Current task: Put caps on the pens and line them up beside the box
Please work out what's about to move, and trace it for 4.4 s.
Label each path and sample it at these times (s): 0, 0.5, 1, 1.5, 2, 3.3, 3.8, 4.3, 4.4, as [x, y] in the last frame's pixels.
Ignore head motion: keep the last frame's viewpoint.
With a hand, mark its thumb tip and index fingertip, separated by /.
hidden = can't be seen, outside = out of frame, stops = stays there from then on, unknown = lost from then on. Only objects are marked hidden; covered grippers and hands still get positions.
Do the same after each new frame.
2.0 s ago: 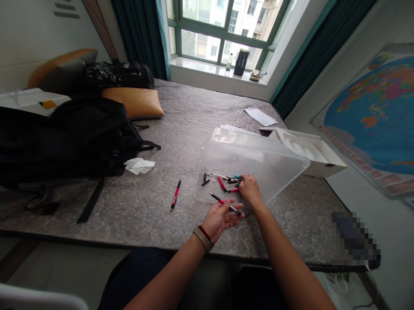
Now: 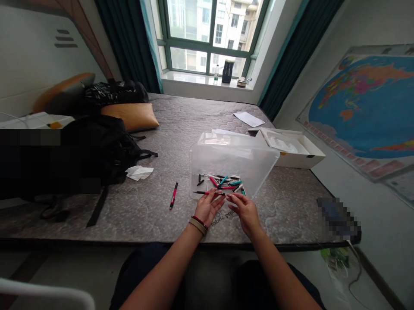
right hand: [233, 196]/[232, 194] [233, 195]/[230, 192] [232, 195]/[230, 192] [231, 195]/[228, 193] [229, 194]/[227, 202] [230, 192]/[227, 204] [232, 191]/[227, 203] [232, 192]/[221, 202] [238, 191]/[222, 199]

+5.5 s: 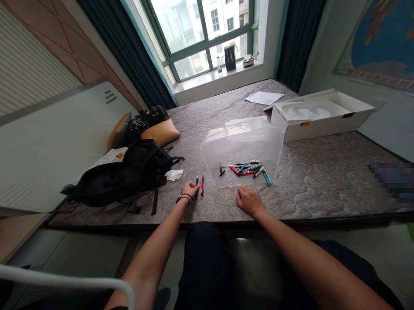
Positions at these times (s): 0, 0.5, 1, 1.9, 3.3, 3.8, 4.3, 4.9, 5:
left hand: [199, 187]/[196, 188] [200, 182]/[199, 188] [199, 183]/[200, 186] [212, 189]/[206, 180] [237, 179]/[240, 180] [245, 183]/[248, 187] [253, 189]/[252, 191] [258, 197]/[258, 195] [257, 200]/[258, 197]
right hand: [239, 194]/[239, 195] [239, 194]/[239, 194] [239, 194]/[239, 194] [239, 195]/[239, 194] [242, 190]/[242, 194] [243, 168]/[244, 171] [240, 172]/[241, 172] [238, 159]/[237, 160] [237, 162]/[237, 163]

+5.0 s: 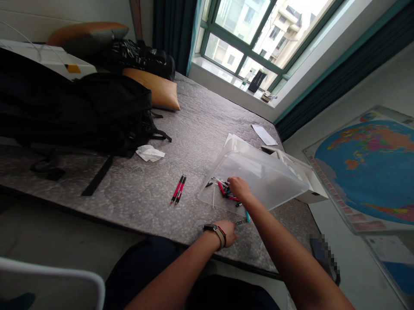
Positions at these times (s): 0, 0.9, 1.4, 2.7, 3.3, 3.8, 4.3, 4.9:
red pen barrel: [221, 189] [221, 189] hidden [221, 187] [235, 204] [231, 204] [231, 206] [230, 209]
left hand: [239, 238]/[235, 231] [237, 240]/[233, 236] [239, 239]/[233, 234] [237, 234]/[232, 231] [230, 208]/[227, 211] [230, 218]/[225, 221] unknown
right hand: [232, 184]/[228, 183] [230, 178]/[229, 179] [215, 179]/[215, 176] [223, 186]/[226, 187] [233, 207]/[233, 210] [231, 210]/[232, 213] [230, 225]/[235, 204] [231, 251]/[235, 217]

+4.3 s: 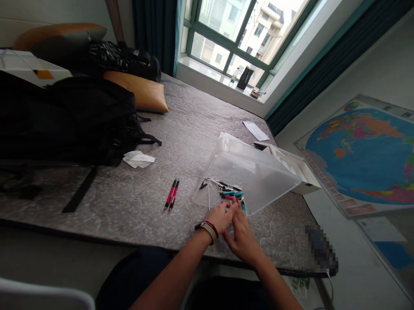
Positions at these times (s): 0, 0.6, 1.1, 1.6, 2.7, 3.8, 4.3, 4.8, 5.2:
right hand: [226, 226]/[230, 204] [229, 253]/[231, 217] [243, 230]/[236, 219] [244, 224]/[242, 232] [257, 213]/[251, 225] [236, 205]/[230, 203] [224, 190]/[222, 189] [206, 187]/[202, 184] [241, 208]/[240, 204]

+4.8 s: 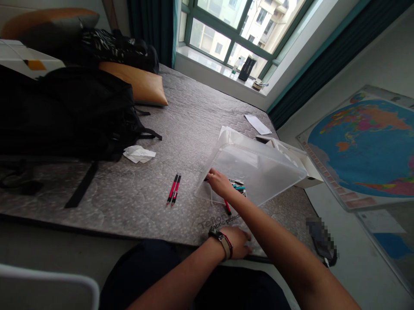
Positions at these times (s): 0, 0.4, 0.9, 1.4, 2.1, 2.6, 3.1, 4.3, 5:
red pen barrel: [228, 208] [228, 208] [228, 208] [228, 208] [228, 208] [228, 208] [228, 208] [228, 208] [207, 205]
left hand: [253, 252]/[251, 240] [240, 214]/[239, 214] [250, 205]/[247, 198] [232, 185]/[228, 187] [226, 181]/[224, 184] [226, 193]/[227, 192] [233, 208]/[233, 205] [224, 242]/[225, 238] [219, 214]/[217, 210]
right hand: [208, 181]/[204, 179] [244, 203]/[243, 199] [252, 205]/[249, 201] [248, 205]/[246, 205] [239, 197]/[238, 199] [241, 204]/[239, 205] [245, 203]/[242, 198] [232, 251]/[227, 241] [230, 210]/[228, 202]

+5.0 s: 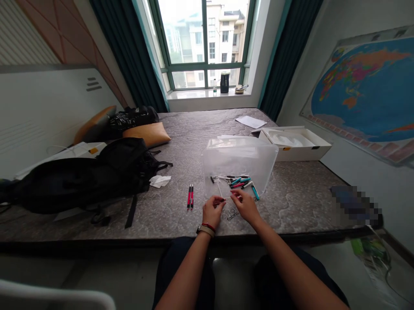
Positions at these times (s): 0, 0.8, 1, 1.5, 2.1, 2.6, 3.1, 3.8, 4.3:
red pen barrel: [220, 202] [214, 194] [213, 194] [211, 197] [214, 198] [215, 198] stops
thin white pen refill: [221, 191] [220, 200] [219, 199] [221, 202] [221, 195] [221, 194] [223, 196] stops
left hand: [225, 203]/[223, 201] [221, 193]/[220, 192] [221, 194]/[219, 192] [219, 193]/[216, 192] [223, 196]/[220, 195] [225, 197]/[222, 195] stops
right hand: [232, 197]/[230, 192] [227, 200]/[226, 201] [225, 199]/[226, 197] [230, 199]/[230, 195] [227, 190]/[228, 191] [224, 194]/[224, 194] [224, 194]/[224, 194] [224, 195]/[224, 195] [229, 188]/[228, 188]

